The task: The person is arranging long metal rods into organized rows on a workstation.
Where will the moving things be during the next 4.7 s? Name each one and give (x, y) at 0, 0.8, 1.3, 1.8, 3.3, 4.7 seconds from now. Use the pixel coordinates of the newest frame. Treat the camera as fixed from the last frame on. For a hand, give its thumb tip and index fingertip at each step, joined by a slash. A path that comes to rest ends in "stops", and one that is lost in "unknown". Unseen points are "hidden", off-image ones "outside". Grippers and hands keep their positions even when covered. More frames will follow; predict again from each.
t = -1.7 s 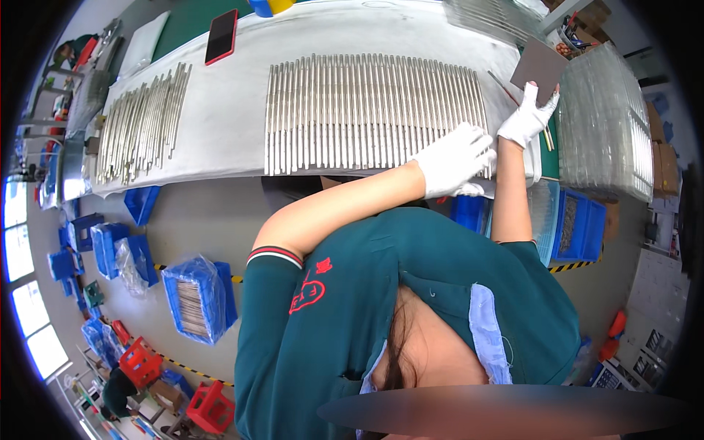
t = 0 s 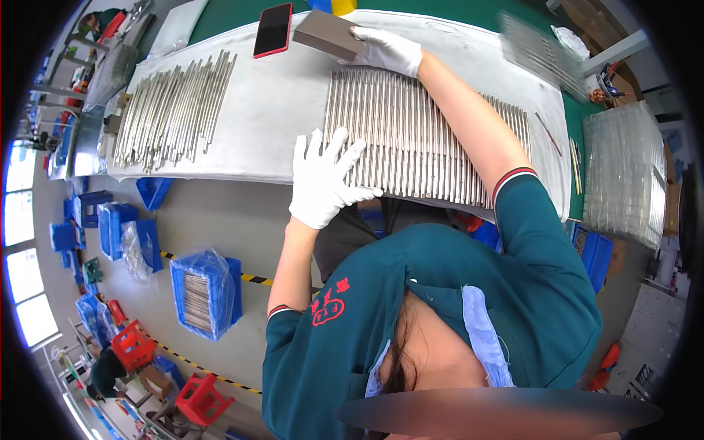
dark grey sanding block: (328, 35) (385, 97) (391, 93) (347, 96) (478, 102) (376, 127)
small bunch of metal rods: (344, 126) (347, 128) (343, 131) (342, 134) (337, 110) (347, 128)
left hand: (375, 193)/(356, 140) (353, 161)/(330, 130) (323, 177)/(334, 148) (328, 175)/(335, 152) (358, 157)/(333, 108) (284, 97)/(317, 79)
right hand: (349, 29)/(330, 31) (406, 112)/(385, 75) (414, 113)/(396, 75) (375, 104)/(342, 82) (485, 126)/(488, 87) (410, 150)/(389, 122)

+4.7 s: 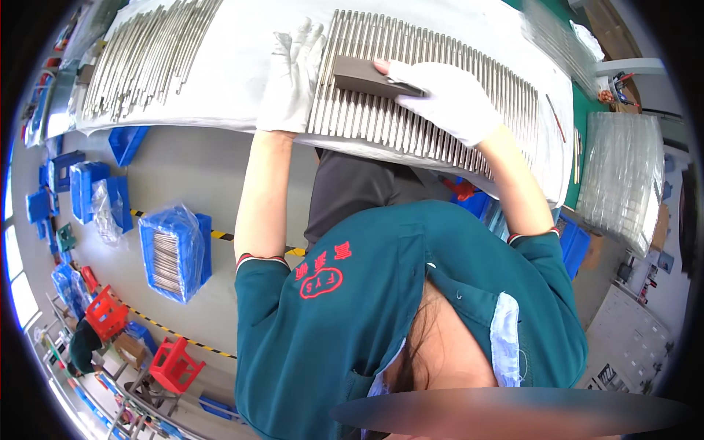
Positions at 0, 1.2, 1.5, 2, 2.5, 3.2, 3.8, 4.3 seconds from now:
dark grey sanding block: (371, 77) (557, 53) (549, 53) (547, 53) (545, 51) stops
long row of metal rods: (424, 104) (431, 93) stops
left hand: (270, 34)/(309, 21) (363, 158)/(338, 98) (373, 162)/(354, 99) (372, 160)/(355, 97) (371, 158)/(355, 98) (377, 155)/(360, 93) (377, 154)/(359, 94) (325, 54)/(292, 19)
right hand: (407, 105)/(386, 73) (547, 66)/(571, 64) (544, 64)/(565, 62) (542, 64)/(564, 61) (540, 63)/(561, 60) stops

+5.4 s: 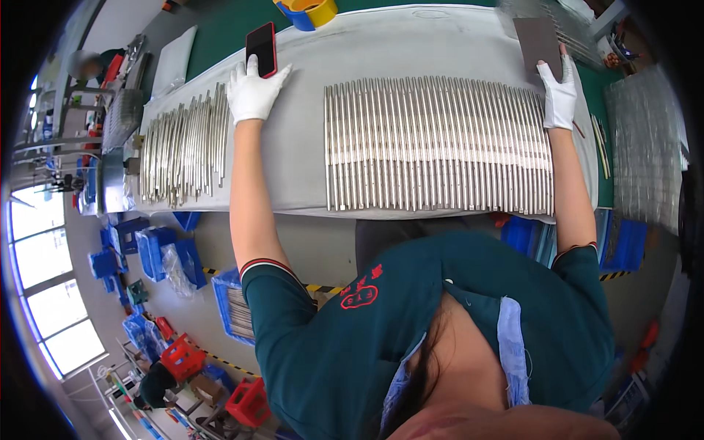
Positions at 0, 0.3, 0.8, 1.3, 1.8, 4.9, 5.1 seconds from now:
left hand: (288, 67)/(249, 55) (281, 42)/(249, 49) (276, 42)/(241, 51) (283, 61)/(239, 69) (286, 59)/(242, 57) unknown

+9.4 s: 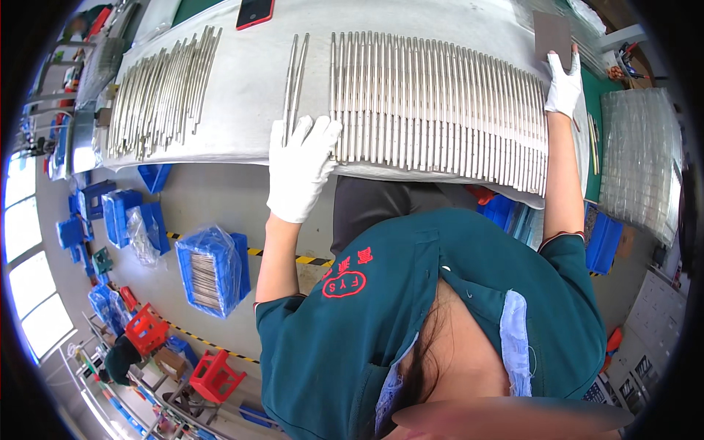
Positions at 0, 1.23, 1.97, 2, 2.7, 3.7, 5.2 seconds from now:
dark grey sanding block: (552, 40) (354, 61) (334, 76) (338, 76) (518, 25) (559, 48) (562, 50)
long row of metal rods: (445, 104) (429, 107) (436, 109) (435, 108) (478, 114) stops
left hand: (332, 161)/(336, 122) (348, 159)/(347, 130) (350, 160)/(349, 128) (350, 160)/(349, 128) (351, 164)/(340, 128) (357, 171)/(327, 109) (375, 184)/(352, 127)
right hand: (549, 50)/(570, 44) (383, 72)/(356, 44) (375, 85)/(345, 62) (380, 86)/(350, 62) (518, 49)/(539, 18) (554, 64)/(579, 57) (557, 63)/(581, 58)

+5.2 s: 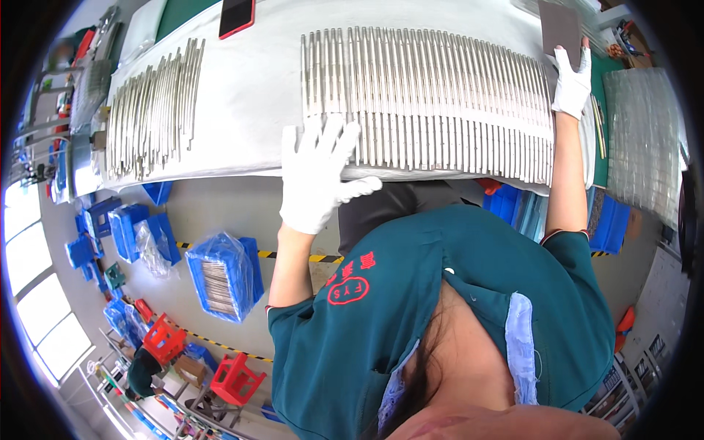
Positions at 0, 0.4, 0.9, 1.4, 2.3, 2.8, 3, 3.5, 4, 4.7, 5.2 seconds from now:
dark grey sanding block: (560, 30) (557, 32) (557, 34) (559, 33) (557, 35) (554, 32) (555, 34) (395, 88) (432, 81) (573, 33) (560, 45)
long row of metal rods: (440, 99) (440, 99) (440, 99) (440, 99) (440, 99) (440, 99) (440, 99) (476, 105) stops
small bunch of metal rods: (323, 97) (293, 95) (280, 101) stops
small bunch of metal rods: (366, 96) (366, 96) (359, 95) (357, 96) (317, 97) stops
left hand: (377, 183)/(349, 127) (371, 176)/(340, 118) (394, 187)/(376, 124) (403, 185)/(381, 121) (407, 187)/(388, 125) (408, 183)/(391, 124) (413, 170)/(408, 121) (401, 158)/(409, 121) (406, 161)/(413, 125) (408, 169)/(407, 124) (419, 179)/(417, 119)
right hand: (556, 44)/(580, 36) (554, 46)/(579, 39) (555, 47)/(579, 38) (556, 46)/(580, 38) (554, 45)/(579, 38) (553, 45)/(577, 36) (553, 47)/(574, 34) (438, 104)/(405, 76) (460, 96)/(431, 68) (563, 47)/(582, 42) (559, 49)/(584, 40)

